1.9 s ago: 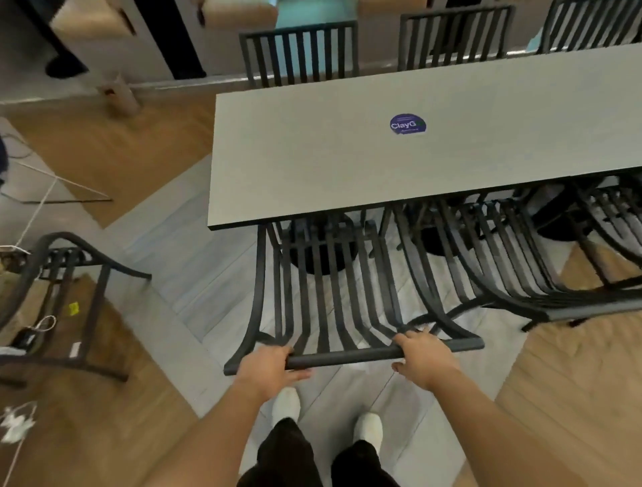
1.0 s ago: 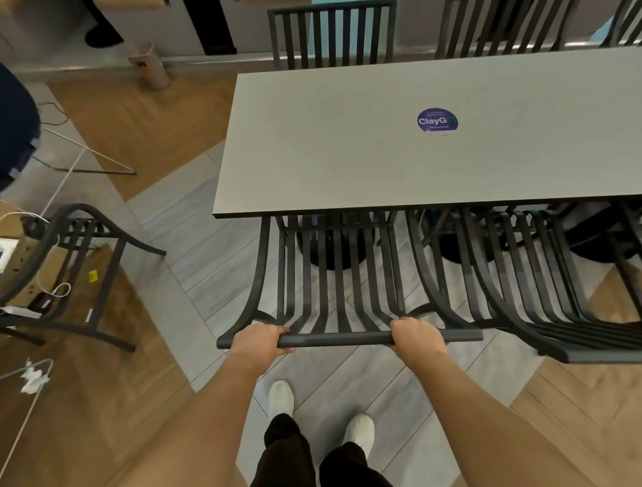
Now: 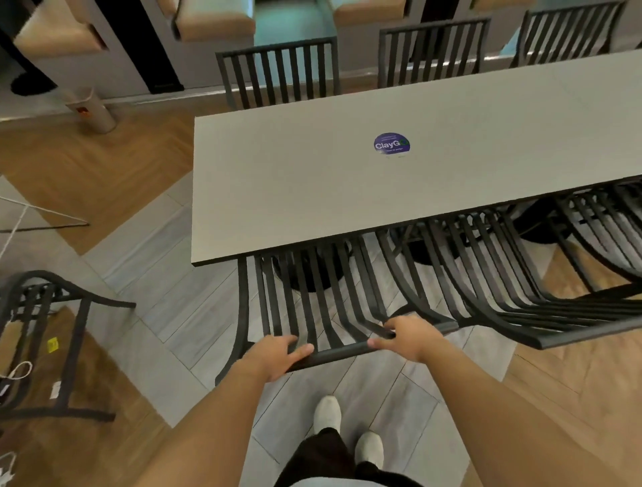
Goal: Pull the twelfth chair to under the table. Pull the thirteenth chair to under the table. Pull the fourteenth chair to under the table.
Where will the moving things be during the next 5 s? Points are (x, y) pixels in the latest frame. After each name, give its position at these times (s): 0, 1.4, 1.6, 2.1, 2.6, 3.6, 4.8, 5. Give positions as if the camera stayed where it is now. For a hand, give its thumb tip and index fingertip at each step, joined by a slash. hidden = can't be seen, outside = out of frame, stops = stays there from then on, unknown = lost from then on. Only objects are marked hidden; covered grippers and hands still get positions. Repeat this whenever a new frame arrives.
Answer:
dark slatted armchair: (492, 281) (492, 281) (492, 281) (497, 280) (501, 284) (501, 270) (516, 258) (515, 255)
left hand: (316, 343)/(298, 338) (559, 310)/(536, 308) (557, 300)/(535, 299) (598, 318)/(554, 310) (598, 339)/(576, 323) (583, 295)/(568, 283) outside outside
right hand: (372, 337)/(389, 328) (615, 308)/(616, 304) (613, 299)/(614, 294) (641, 307)/(630, 295) outside outside outside outside

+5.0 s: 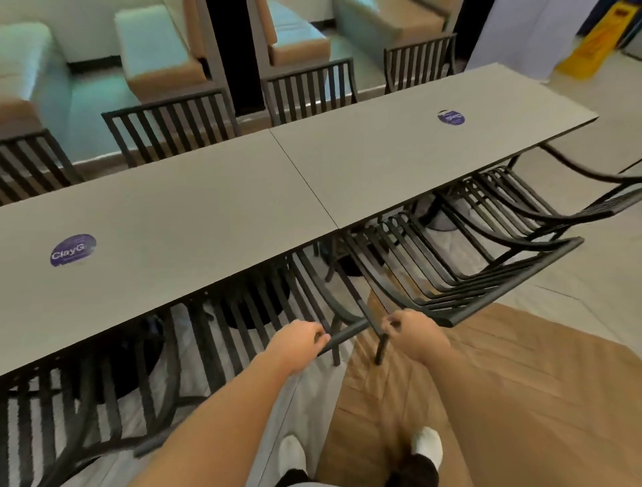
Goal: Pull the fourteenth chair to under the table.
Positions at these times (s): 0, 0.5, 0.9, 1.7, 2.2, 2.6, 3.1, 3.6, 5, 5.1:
dark slatted armchair: (426, 271) (426, 271) (418, 269) (417, 274) (426, 275) (420, 267) (412, 264) stops
left hand: (332, 333)/(326, 340) (469, 318)/(457, 318) (500, 309)/(476, 297) (488, 310)/(483, 301) (507, 314)/(502, 296) (490, 293)/(487, 278) (464, 279)/(464, 266) (455, 276)/(455, 264) (458, 281)/(454, 266) (473, 280)/(454, 266)
right hand: (389, 323)/(391, 322) (531, 313)/(525, 309) (545, 294)/(537, 278) (550, 270)/(542, 265) (563, 259)/(559, 258) (552, 245)/(547, 246) (531, 234)/(528, 238) (523, 240)/(519, 242) (518, 248)/(516, 245) (519, 252)/(516, 247)

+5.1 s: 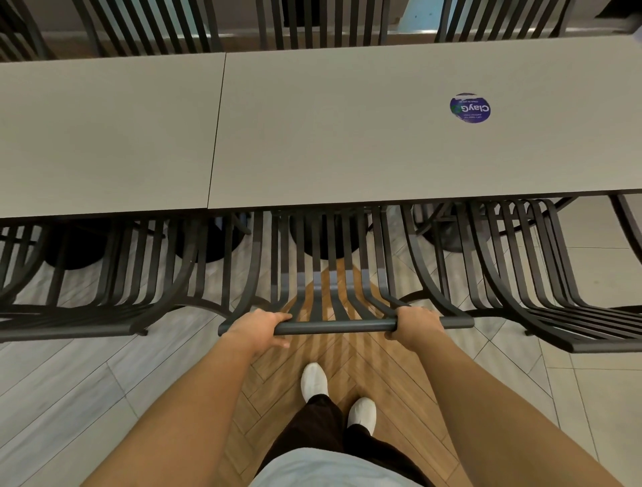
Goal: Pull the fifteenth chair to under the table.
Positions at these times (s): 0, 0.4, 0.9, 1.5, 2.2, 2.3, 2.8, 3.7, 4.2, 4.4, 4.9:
dark slatted armchair: (540, 271) (540, 271) (540, 271) (540, 271) (547, 273) (549, 271) (543, 274) (545, 276) (533, 269) stops
left hand: (286, 341)/(291, 311) (338, 309)/(332, 294) (500, 304)/(490, 291) (624, 315)/(608, 301) outside/(632, 317) outside/(641, 325) outside/(634, 332) (610, 343)/(598, 336) (591, 317)/(580, 309) (577, 302)/(566, 294) (582, 307)/(572, 301)
right hand: (387, 333)/(394, 324) (395, 311)/(404, 309) (575, 326)/(576, 338) outside outside outside outside outside outside outside outside

